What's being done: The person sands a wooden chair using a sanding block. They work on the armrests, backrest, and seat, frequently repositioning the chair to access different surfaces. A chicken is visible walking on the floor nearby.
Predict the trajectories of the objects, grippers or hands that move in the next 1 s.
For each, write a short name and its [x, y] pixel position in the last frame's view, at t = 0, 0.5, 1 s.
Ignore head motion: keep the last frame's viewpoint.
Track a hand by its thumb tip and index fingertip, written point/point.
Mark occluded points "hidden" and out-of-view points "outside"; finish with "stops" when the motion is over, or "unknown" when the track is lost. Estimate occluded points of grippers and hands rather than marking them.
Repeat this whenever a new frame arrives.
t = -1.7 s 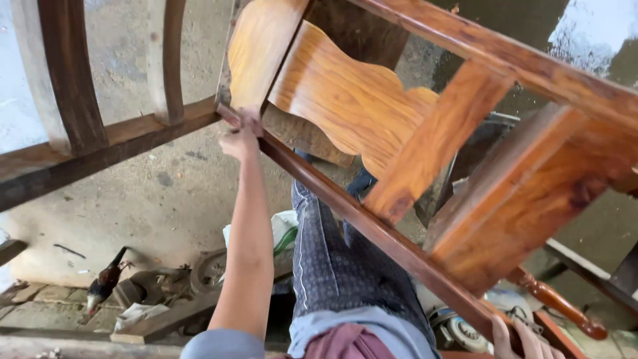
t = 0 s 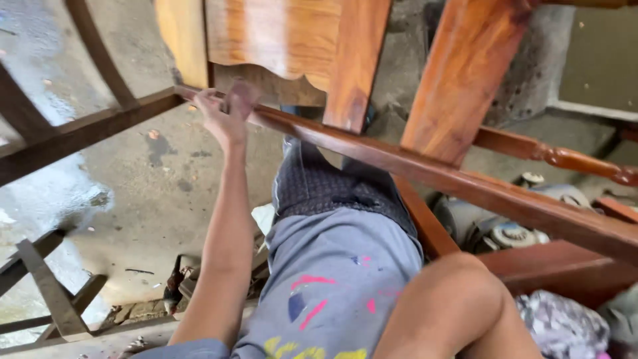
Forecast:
pinkish sanding block: [240, 99] [234, 91] [226, 102]
left hand: [231, 96]/[216, 90] [239, 120]/[235, 91] [227, 107]/[240, 101]

